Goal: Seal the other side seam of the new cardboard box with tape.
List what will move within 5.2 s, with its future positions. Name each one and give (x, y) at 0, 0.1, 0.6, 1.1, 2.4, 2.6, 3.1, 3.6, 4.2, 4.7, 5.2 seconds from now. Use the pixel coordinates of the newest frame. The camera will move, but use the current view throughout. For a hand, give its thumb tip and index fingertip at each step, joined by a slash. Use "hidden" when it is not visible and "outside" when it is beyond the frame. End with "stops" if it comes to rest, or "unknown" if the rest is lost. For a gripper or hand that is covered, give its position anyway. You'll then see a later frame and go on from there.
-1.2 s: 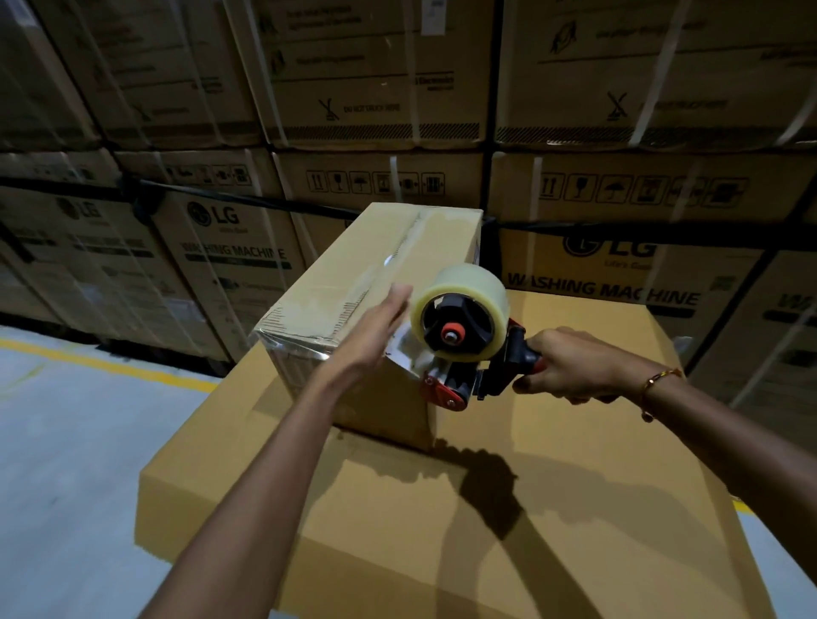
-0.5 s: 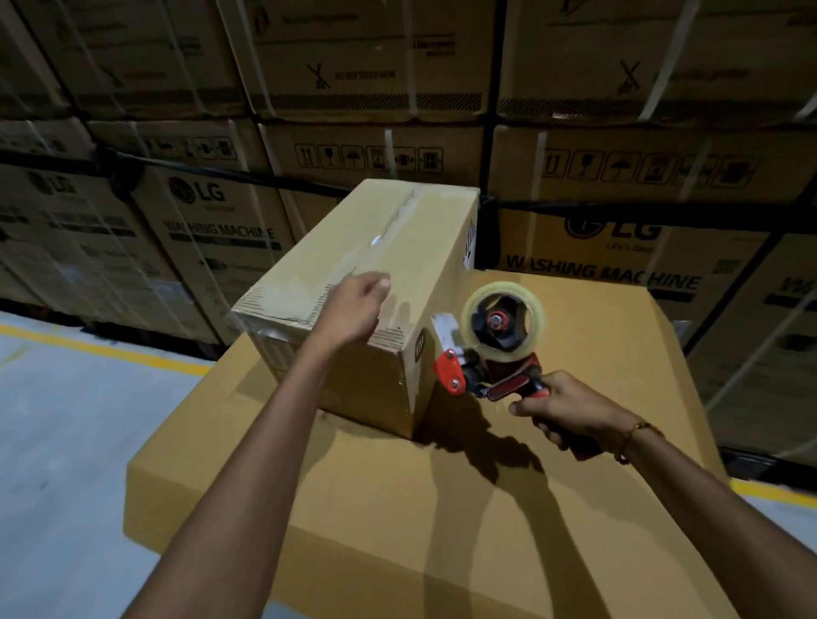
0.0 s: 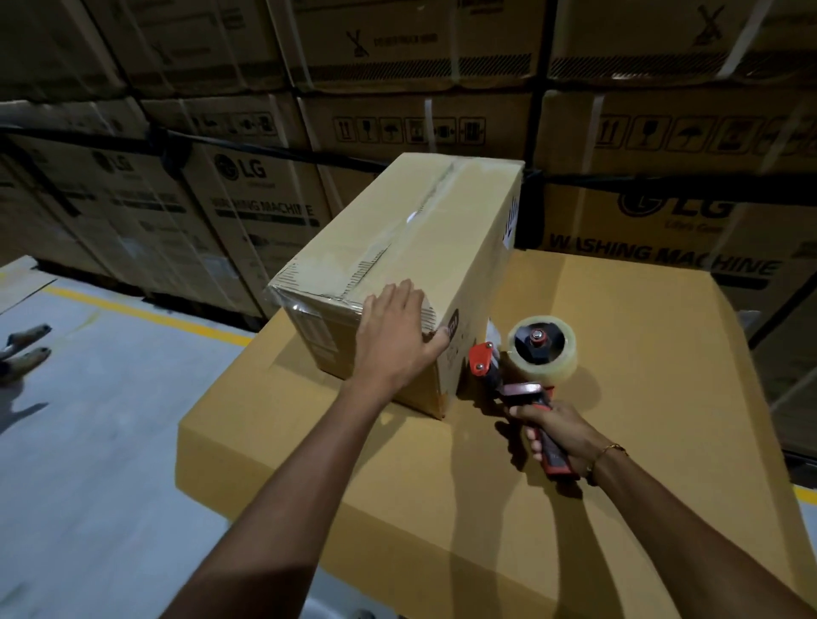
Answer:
small taped cardboard box: (402, 265) (401, 264) (394, 265) (376, 263) (360, 263) (364, 264) (365, 267) (364, 267) (381, 268) (373, 274) (215, 282)
left hand: (446, 325)/(420, 297) (452, 332)/(422, 293) (385, 337)/(387, 295) (396, 323)/(380, 305) (276, 294)/(275, 279) (266, 293)/(272, 283) (273, 272)/(281, 271) (282, 266)/(290, 265) (318, 243)/(323, 258) (316, 247)/(326, 258) (149, 275)/(175, 278)
right hand: (513, 418)/(518, 421) (509, 410)/(517, 423) (431, 325)/(445, 309) (419, 362)/(435, 328) (292, 294)/(306, 290) (270, 290)/(308, 287) (300, 301)/(306, 280) (348, 302)/(378, 292) (442, 267)/(478, 266) (427, 278)/(444, 276) (258, 311)/(296, 294)

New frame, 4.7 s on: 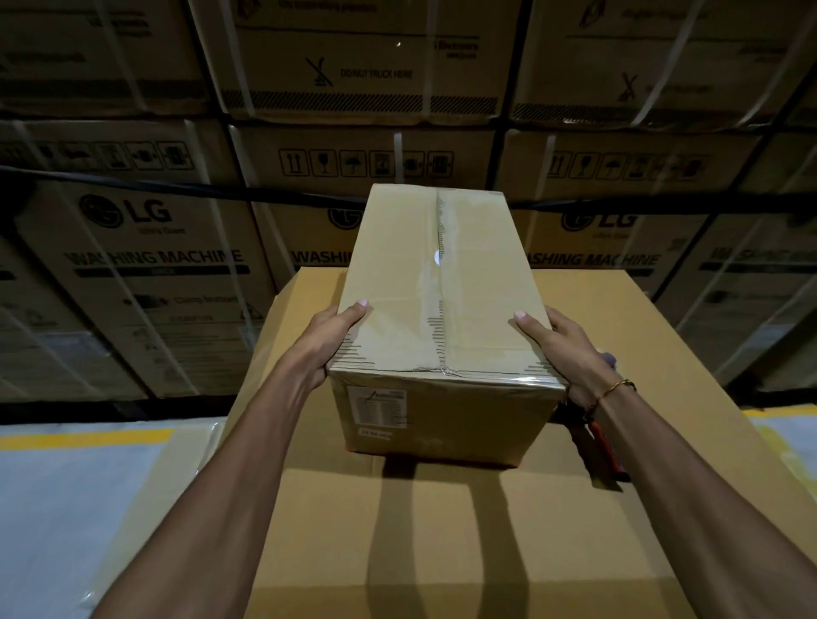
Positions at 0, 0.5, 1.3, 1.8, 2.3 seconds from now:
small taped cardboard box: (440, 319) (315, 371) outside (54, 469) (122, 498)
left hand: (370, 300)/(360, 310) (201, 384)/(212, 378) outside outside (67, 522)/(73, 508)
right hand: (516, 313)/(516, 308) (419, 394)/(428, 361) outside/(50, 393) (105, 491)/(131, 465) (154, 518)/(179, 496)

